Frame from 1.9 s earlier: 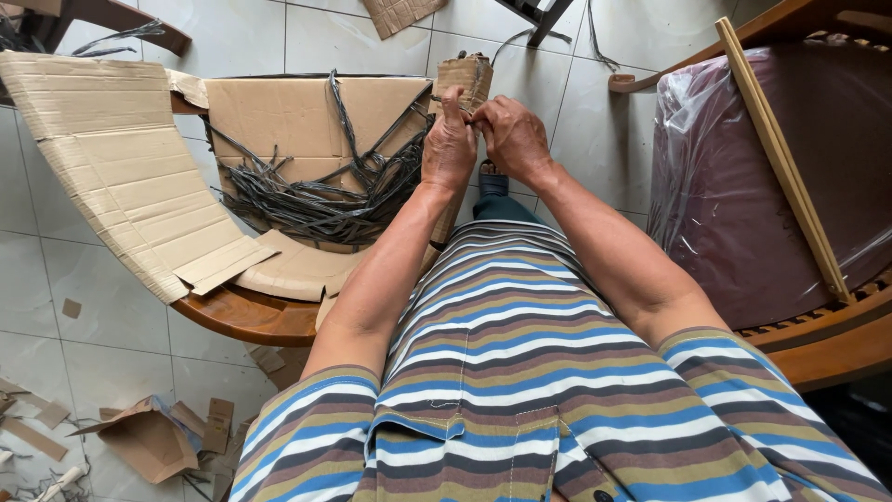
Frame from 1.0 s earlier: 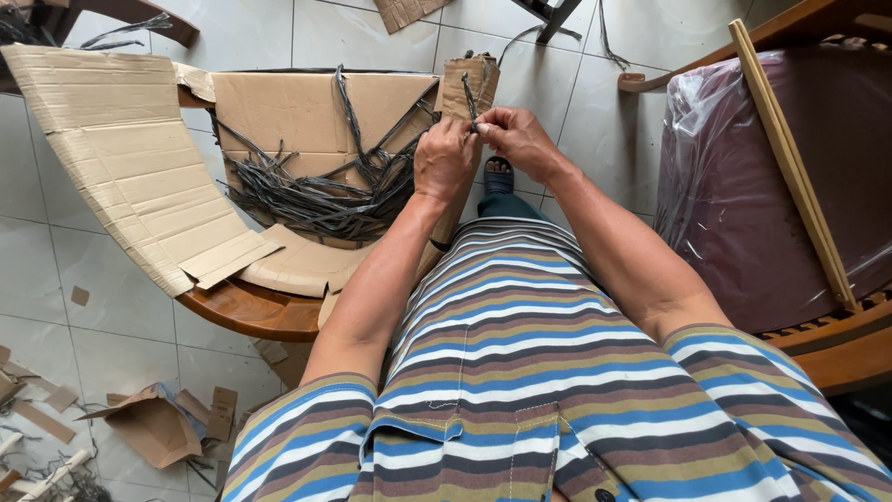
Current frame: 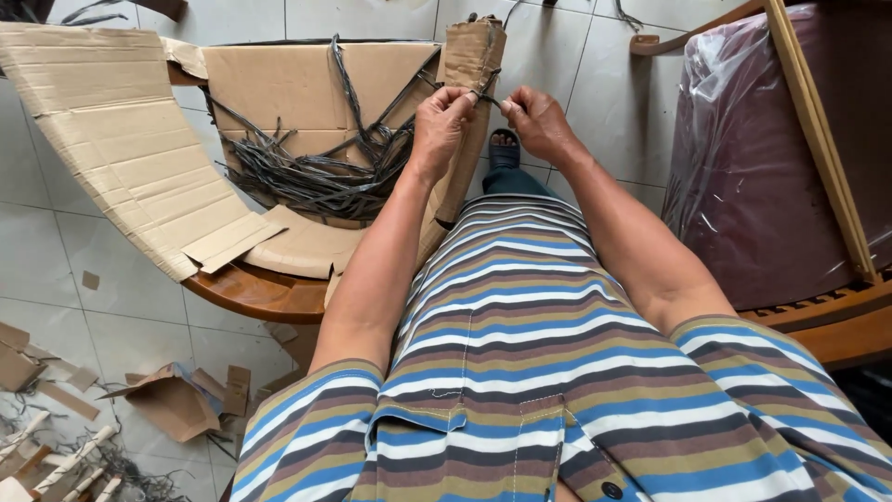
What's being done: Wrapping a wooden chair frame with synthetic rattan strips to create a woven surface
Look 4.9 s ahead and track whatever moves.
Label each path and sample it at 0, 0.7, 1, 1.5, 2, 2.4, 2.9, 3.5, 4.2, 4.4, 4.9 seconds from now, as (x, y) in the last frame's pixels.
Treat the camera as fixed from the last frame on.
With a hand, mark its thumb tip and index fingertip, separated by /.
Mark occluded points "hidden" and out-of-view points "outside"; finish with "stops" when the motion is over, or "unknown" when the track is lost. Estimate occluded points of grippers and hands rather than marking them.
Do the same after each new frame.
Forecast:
left hand: (474, 96)/(473, 98) (459, 97)/(460, 104) (461, 97)/(462, 103) (472, 92)/(469, 96) (474, 80)/(471, 80) (487, 83)/(482, 77) (497, 97)/(501, 88) (428, 88)/(424, 89) (323, 95)/(337, 105) (424, 188)/(414, 176) (418, 281)/(395, 251)
right hand: (503, 103)/(508, 113) (510, 92)/(519, 106) (512, 89)/(516, 103) (512, 91)/(516, 105) (515, 89)/(519, 103) (506, 90)/(509, 98) (495, 80)/(497, 88) (565, 74)/(558, 63) (615, 25)/(602, 17) (525, 111)/(518, 103) (447, 191)/(442, 175)

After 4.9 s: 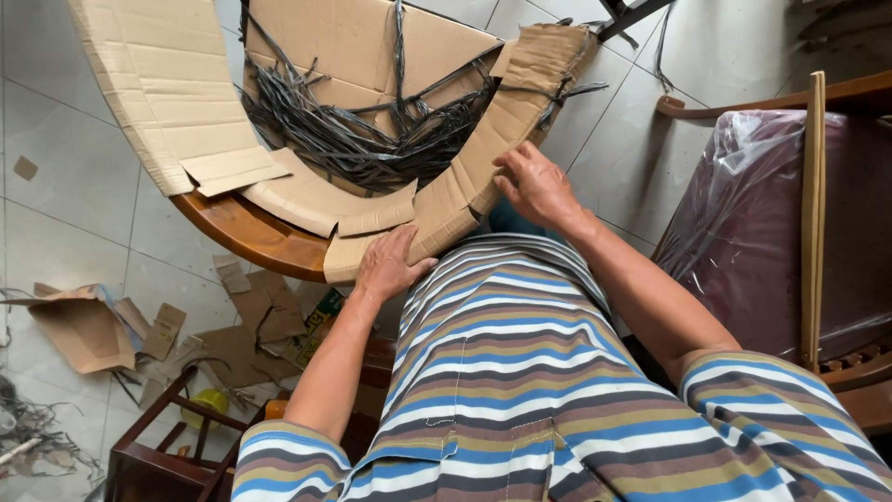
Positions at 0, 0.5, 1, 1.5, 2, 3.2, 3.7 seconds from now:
black synthetic rattan strip: hidden hidden hidden (375, 141) (345, 142) (415, 245) (421, 242)
left hand: (433, 263)/(416, 228) (382, 230)/(372, 231) (369, 235)/(359, 232) (361, 233)/(350, 226) (372, 239)/(360, 234) (357, 215)/(371, 212) (374, 226)/(381, 225)
right hand: (497, 183)/(496, 166) (491, 166)/(494, 154) (387, 167)/(390, 161) (384, 165)/(389, 163) (360, 158)/(341, 138) (475, 277)/(476, 269) (474, 277)/(474, 273)

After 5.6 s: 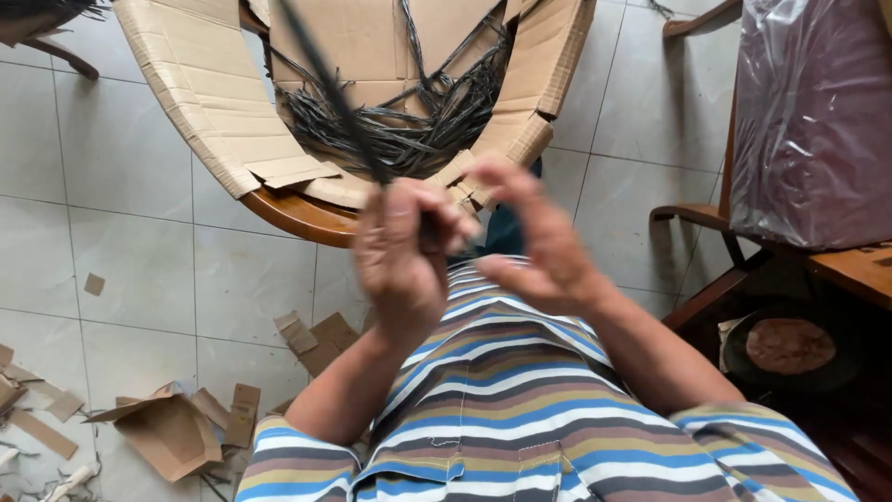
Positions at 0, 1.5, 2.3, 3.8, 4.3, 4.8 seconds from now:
black synthetic rattan strip: (355, 132) (570, 129) (516, 153) (541, 167) (514, 185) (471, 175)
short curved cardboard piece: (348, 191) (383, 176) (404, 207) (388, 143) (346, 157) (336, 154)
left hand: (395, 193)/(430, 211) (406, 180)/(414, 156) (452, 234)/(469, 200) (333, 150)/(343, 145) (380, 186)/(385, 172) (475, 160)/(486, 161)
right hand: (485, 262)/(492, 178) (570, 193)/(556, 190) (524, 198)/(505, 192) (563, 223)/(555, 215) (537, 238)/(530, 227) (521, 249)/(516, 231)

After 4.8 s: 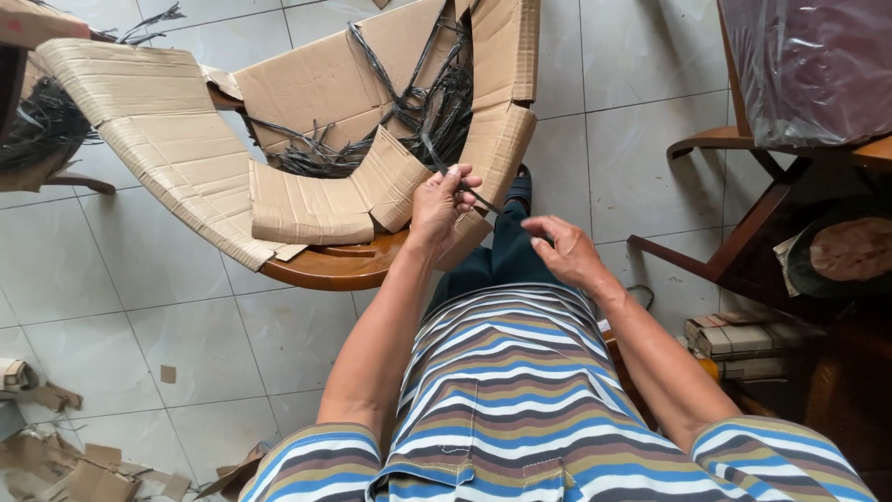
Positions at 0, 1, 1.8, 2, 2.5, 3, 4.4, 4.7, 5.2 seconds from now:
black synthetic rattan strip: (460, 184) (533, 174) (453, 158) (453, 149) (439, 139) (480, 117) (504, 154) (510, 143) (520, 147)
left hand: (459, 169)/(471, 166) (455, 158)/(454, 158) (456, 153)/(463, 170) (462, 152)/(466, 172) (451, 127)/(458, 135) (491, 118)/(495, 119) (511, 163)/(512, 165) (523, 146)/(511, 167) (522, 148)/(512, 163)
right hand: (531, 240)/(520, 224) (548, 190)/(541, 190) (519, 177)/(518, 183) (509, 178)/(509, 185) (503, 184)/(507, 194) (515, 159)/(515, 172) (510, 154)/(512, 166) (520, 138)/(513, 125) (533, 139)/(518, 137)

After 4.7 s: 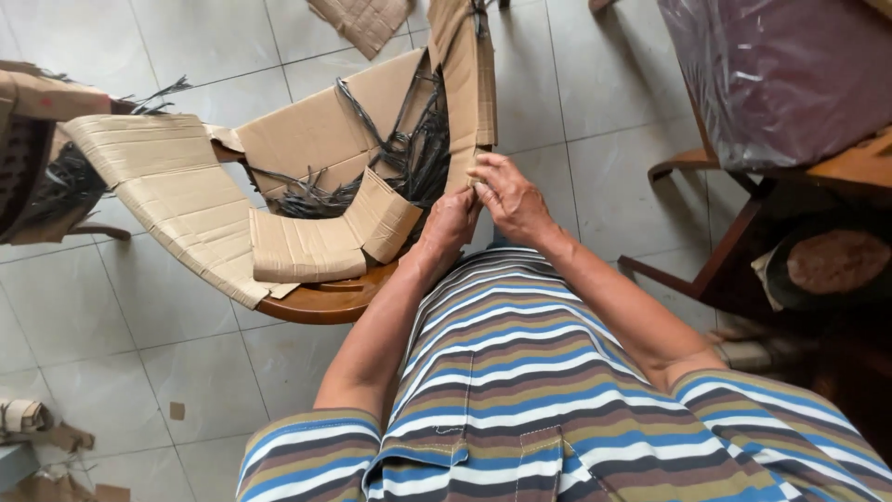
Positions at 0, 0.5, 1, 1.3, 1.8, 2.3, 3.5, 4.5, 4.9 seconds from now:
left hand: (487, 190)/(479, 207) (487, 191)/(479, 203) (480, 187)/(468, 202) (475, 172)/(471, 189) (473, 170)/(470, 190) (470, 171)/(469, 159) (471, 192)/(474, 194) (479, 192)/(478, 196) (473, 182)/(473, 193)
right hand: (479, 185)/(473, 174) (498, 182)/(484, 180) (486, 205)/(484, 190) (482, 199)/(486, 180) (478, 196)/(479, 194) (475, 196)/(469, 197) (504, 191)/(505, 197) (483, 188)/(480, 190) (487, 183)/(482, 172)

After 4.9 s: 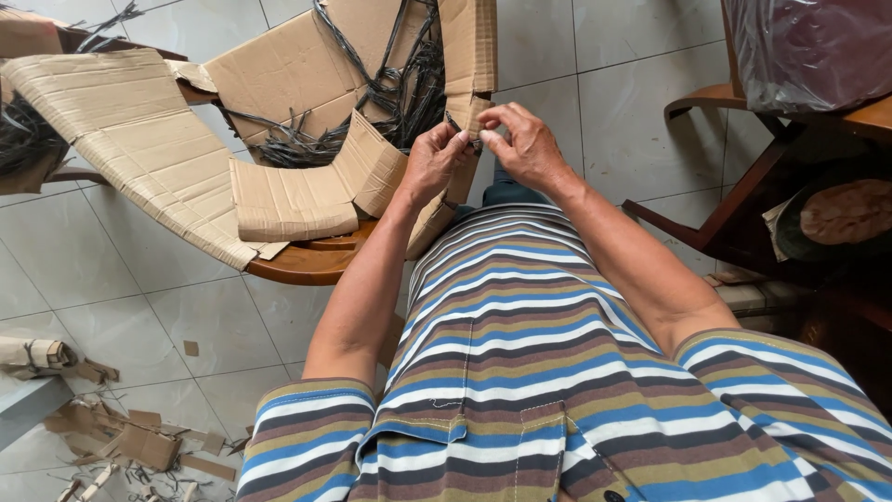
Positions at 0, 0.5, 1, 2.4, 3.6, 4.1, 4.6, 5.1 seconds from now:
left hand: (468, 133)/(468, 144) (467, 132)/(468, 143) (467, 132)/(469, 144) (465, 150)/(459, 114) (460, 157)/(455, 161) (402, 199)/(393, 192) (314, 229)/(282, 219) (278, 222)/(258, 212)
right hand: (483, 136)/(478, 123) (473, 141)/(476, 144) (480, 136)/(477, 118) (472, 148)/(471, 145) (478, 146)/(478, 143) (540, 148)/(536, 142) (582, 198)/(581, 195) (550, 205)/(547, 201)

